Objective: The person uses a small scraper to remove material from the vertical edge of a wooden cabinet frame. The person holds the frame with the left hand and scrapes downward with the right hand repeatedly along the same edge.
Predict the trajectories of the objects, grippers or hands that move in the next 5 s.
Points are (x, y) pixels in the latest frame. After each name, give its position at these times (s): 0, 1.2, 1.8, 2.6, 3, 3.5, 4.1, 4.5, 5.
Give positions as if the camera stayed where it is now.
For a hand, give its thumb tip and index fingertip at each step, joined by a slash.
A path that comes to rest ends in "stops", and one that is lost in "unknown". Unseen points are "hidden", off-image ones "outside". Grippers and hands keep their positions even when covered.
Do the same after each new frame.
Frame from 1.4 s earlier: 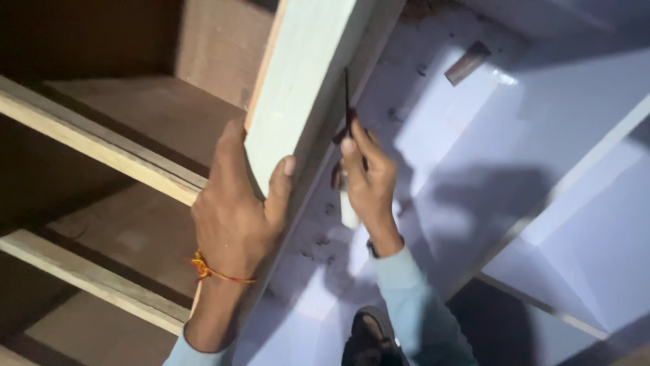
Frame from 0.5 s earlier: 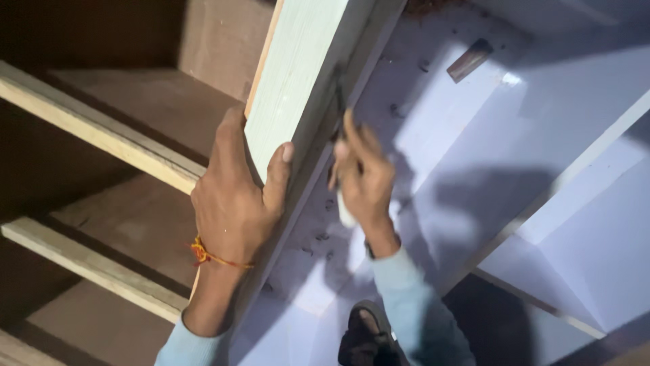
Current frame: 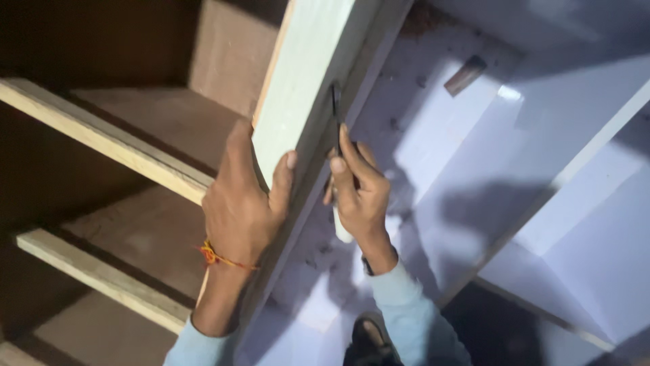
metal scraper with white handle: (339, 163) (348, 151) (345, 154) (341, 163) (345, 159) (345, 158) (344, 160) (344, 154) (328, 168)
left hand: (291, 152)/(243, 118) (289, 151)/(242, 115) (292, 147)/(246, 108) (293, 141)/(240, 101) (294, 148)/(244, 108) (297, 146)/(247, 108) (297, 140)/(248, 104) (297, 159)/(254, 131) (294, 143)/(249, 105)
right hand: (341, 150)/(343, 120) (348, 135)/(350, 105) (343, 128)/(348, 96) (341, 144)/(344, 111) (344, 156)/(346, 124) (348, 138)/(352, 101) (340, 122)/(343, 83) (344, 160)/(348, 123) (332, 148)/(339, 113)

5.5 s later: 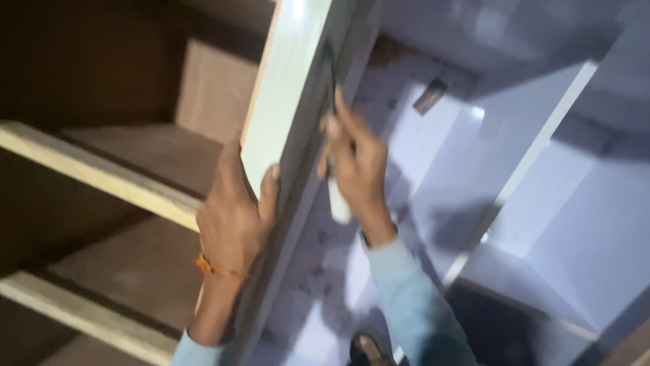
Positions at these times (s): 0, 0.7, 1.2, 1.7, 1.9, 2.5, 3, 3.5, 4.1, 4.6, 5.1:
metal scraper with white handle: (334, 134) (339, 114) (334, 136) (334, 135) (331, 121) (329, 120) (331, 105) (335, 116) (340, 98) (340, 118) (336, 132)
left hand: (272, 167)/(233, 140) (272, 171)/(233, 142) (264, 171)/(223, 145) (261, 181)/(226, 153) (259, 180)/(224, 153) (261, 185)/(225, 158) (261, 186)/(224, 162) (260, 184)/(222, 157) (259, 193)/(224, 170) (265, 186)/(223, 160) (268, 179)/(227, 155)
right hand: (328, 122)/(332, 90) (337, 103)/(340, 73) (330, 115)/(329, 90) (330, 125)/(329, 101) (333, 125)/(334, 100) (328, 123)/(333, 100) (329, 112)/(336, 88) (332, 113)/(335, 85) (340, 108)/(342, 82) (336, 111)/(337, 83) (334, 105)/(333, 74)

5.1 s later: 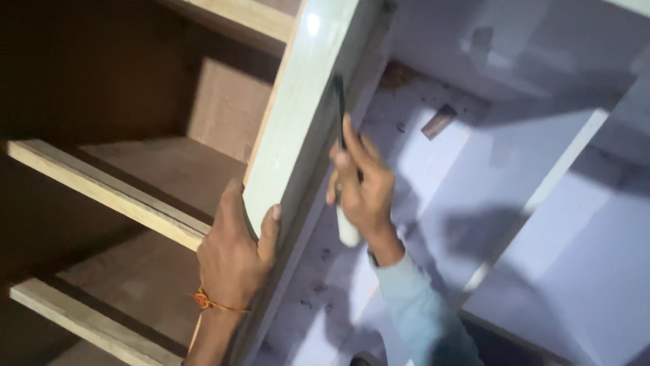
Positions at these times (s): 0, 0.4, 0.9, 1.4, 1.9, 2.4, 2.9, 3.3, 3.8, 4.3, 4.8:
metal scraper with white handle: (343, 161) (344, 148) (334, 165) (332, 165) (337, 144) (340, 134) (341, 157) (367, 127) (402, 294) (356, 228) (325, 208)
left hand: (273, 203)/(234, 175) (272, 205)/(233, 176) (275, 195)/(234, 165) (277, 198)/(238, 168) (278, 200)/(238, 171) (279, 201)/(240, 173) (284, 196)/(244, 168) (288, 207)/(254, 181) (296, 188)/(263, 166) (297, 192)/(262, 171) (323, 162)/(261, 106)
right hand: (342, 135)/(343, 102) (343, 152)/(343, 117) (333, 152)/(334, 118) (331, 148)/(334, 113) (339, 147)/(345, 111) (338, 141)/(346, 104) (342, 130)/(346, 94) (367, 113)/(374, 73) (387, 279)/(378, 266) (358, 229)/(365, 191) (327, 201)/(330, 171)

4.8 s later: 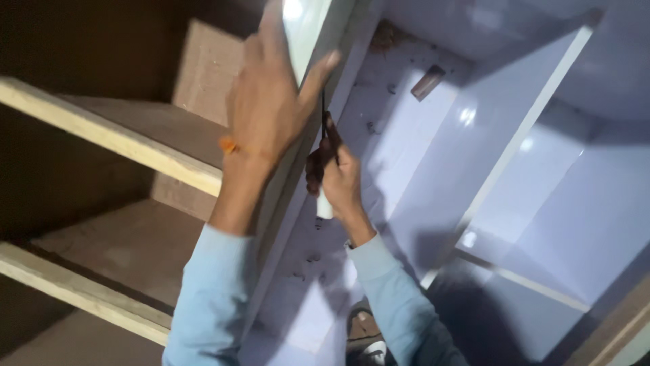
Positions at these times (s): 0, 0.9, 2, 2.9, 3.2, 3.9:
metal scraper with white handle: (324, 153) (337, 102) (336, 107) (333, 108) (329, 129) (327, 135)
left hand: (332, 58)/(271, 2) (327, 32)/outside (327, 23)/outside (326, 35)/outside (325, 29)/outside (325, 31)/outside
right hand: (326, 144)/(328, 116) (335, 117)/(327, 117) (343, 116)/(337, 79) (336, 122)/(336, 91) (331, 139)/(328, 111) (326, 123)/(322, 91)

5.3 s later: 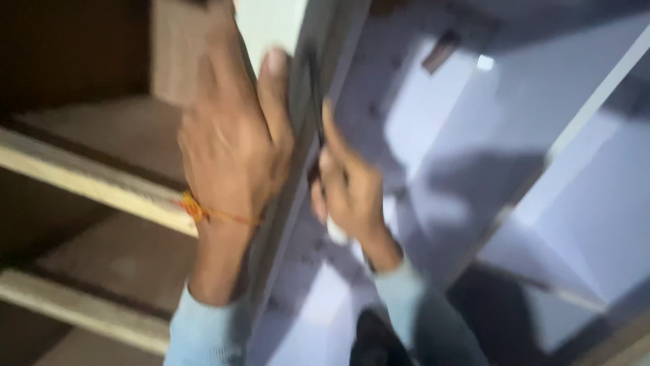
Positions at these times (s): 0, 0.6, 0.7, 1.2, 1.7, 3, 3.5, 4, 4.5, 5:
metal scraper with white handle: (323, 147) (341, 126) (340, 125) (346, 90) (342, 88) (341, 78) (341, 77) (344, 81) (331, 144) (304, 177)
left hand: (272, 64)/(220, 8) (272, 50)/(223, 3) (273, 63)/(229, 11) (274, 71)/(223, 17) (272, 66)/(222, 19) (279, 65)/(227, 14) (279, 67)/(229, 15) (279, 64)/(231, 24) (254, 52)/(230, 10) (251, 54)/(236, 14)
right hand: (321, 153)/(322, 109) (338, 144)/(333, 112) (341, 139)/(338, 108) (343, 91)/(330, 75) (340, 98)/(327, 85) (346, 92)/(328, 75) (341, 95)/(330, 82) (338, 94)/(327, 76) (334, 142)/(319, 115) (305, 188)/(303, 147)

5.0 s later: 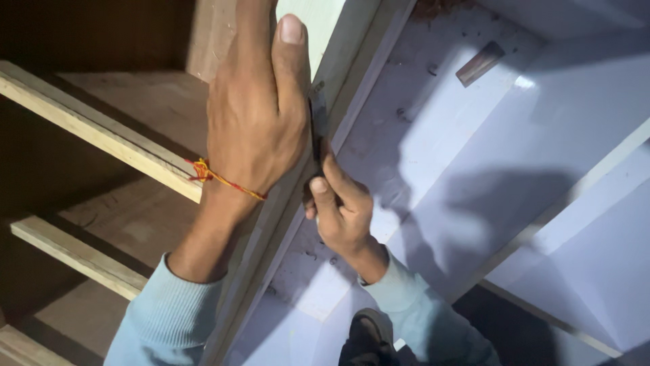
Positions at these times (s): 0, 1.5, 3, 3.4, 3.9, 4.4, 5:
metal scraper with white handle: (319, 171) (320, 171) (313, 196) (317, 188) (325, 191) (333, 152) (352, 106)
left hand: (284, 41)/(276, 2) (275, 13)/(283, 18) (278, 17)/(280, 13) (281, 6)/(286, 4) (283, 4)/outside (279, 22)/(294, 13) (288, 31)/(293, 39)
right hand: (318, 182)/(322, 142) (317, 168)/(329, 125) (309, 188)/(319, 142) (316, 179)/(327, 132) (319, 178)/(333, 131) (329, 162)/(346, 114) (349, 113)/(366, 64)

